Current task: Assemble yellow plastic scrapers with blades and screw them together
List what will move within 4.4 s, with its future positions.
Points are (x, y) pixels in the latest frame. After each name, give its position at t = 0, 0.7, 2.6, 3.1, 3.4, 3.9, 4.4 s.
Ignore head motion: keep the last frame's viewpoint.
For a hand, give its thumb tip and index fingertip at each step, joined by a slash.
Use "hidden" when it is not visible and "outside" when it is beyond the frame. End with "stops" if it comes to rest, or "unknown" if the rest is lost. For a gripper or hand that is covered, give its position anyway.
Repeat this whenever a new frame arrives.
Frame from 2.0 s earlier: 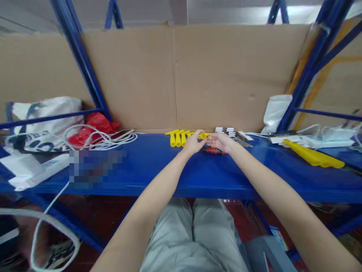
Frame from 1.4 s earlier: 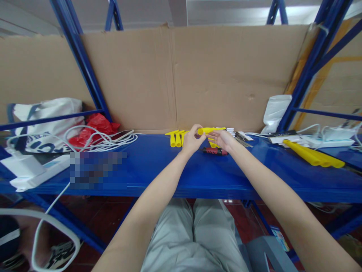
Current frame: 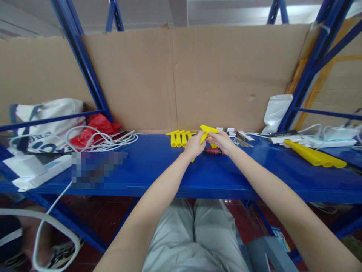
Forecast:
yellow T-shaped scraper handle: (203, 139) (197, 144) (196, 146) stops
left hand: (204, 141)/(206, 132) (200, 143)/(202, 139) stops

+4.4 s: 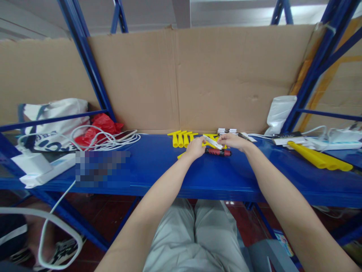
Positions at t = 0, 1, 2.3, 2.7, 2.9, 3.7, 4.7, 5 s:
metal scraper blade: (213, 142) (213, 138) (222, 144) (222, 145) (223, 145) (217, 142) stops
left hand: (204, 146)/(206, 142) (206, 144)/(210, 139) (212, 147)/(219, 141) (212, 147)/(220, 140) (212, 148)/(220, 140) (208, 145)/(213, 138) stops
right hand: (218, 144)/(219, 146) (215, 141)/(220, 143) (216, 136)/(219, 140) (217, 137)/(219, 140) (217, 137)/(219, 140) (226, 146)/(229, 149) (233, 143)/(233, 143) (231, 144)/(233, 144)

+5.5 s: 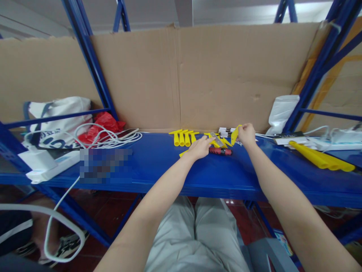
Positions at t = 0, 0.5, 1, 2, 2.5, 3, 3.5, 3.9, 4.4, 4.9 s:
flat yellow scraper clamp plate: (235, 135) (248, 170) (248, 170) (242, 149) (225, 125) (221, 133) (217, 137) (216, 138) stops
right hand: (239, 127)/(238, 127) (227, 140)/(225, 138) (234, 133)/(234, 135) (235, 151)/(244, 149) (224, 125)/(226, 128) (221, 131)/(222, 131) (216, 135)/(218, 136) (214, 137)/(215, 138) stops

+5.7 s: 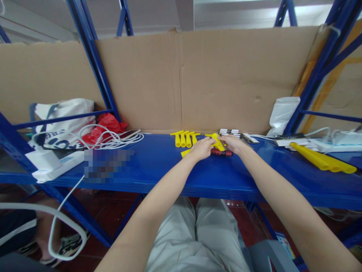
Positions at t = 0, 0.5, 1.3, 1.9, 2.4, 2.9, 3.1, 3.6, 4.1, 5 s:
right hand: (217, 137)/(216, 138) (217, 139)/(218, 138) (228, 136)/(225, 137) (241, 145)/(238, 144) (243, 145)/(240, 146) (234, 141)/(234, 142) (223, 137)/(223, 138) (218, 139)/(219, 140) stops

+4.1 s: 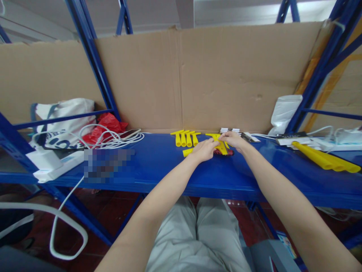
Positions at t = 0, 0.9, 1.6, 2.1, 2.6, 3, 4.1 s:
flat yellow scraper clamp plate: (222, 146) (219, 141) stops
left hand: (214, 148)/(219, 146) (212, 145)/(216, 142) (209, 146)/(214, 137) stops
right hand: (219, 139)/(219, 140) (217, 137)/(219, 139) (214, 140)/(217, 142) (215, 140)/(216, 140) (241, 141)/(241, 143) stops

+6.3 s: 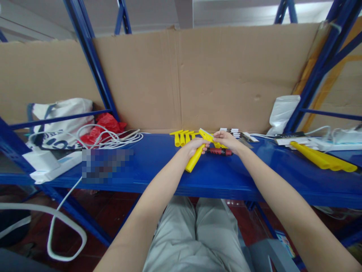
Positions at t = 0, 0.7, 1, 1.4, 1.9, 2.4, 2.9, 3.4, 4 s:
flat yellow scraper clamp plate: (206, 136) (207, 136) (208, 137) (207, 137) (207, 137) (201, 135) (200, 135) (198, 137) (198, 138)
red and black screwdriver: (220, 151) (220, 151) (220, 151) (220, 151) (220, 151) (219, 151) (218, 145) (229, 129) (231, 126)
left hand: (210, 143)/(210, 141) (211, 143)/(211, 141) (211, 142)/(211, 141) (211, 143)/(211, 141) (210, 142)/(210, 140) (204, 141)/(203, 139) (203, 140)/(203, 138) stops
right hand: (213, 140)/(214, 136) (214, 140)/(215, 135) (214, 141)/(214, 135) (213, 140)/(215, 135) (212, 139)/(215, 135) (218, 154)/(226, 155) (220, 148)/(225, 147) (233, 117)/(239, 122) (240, 113)/(243, 120)

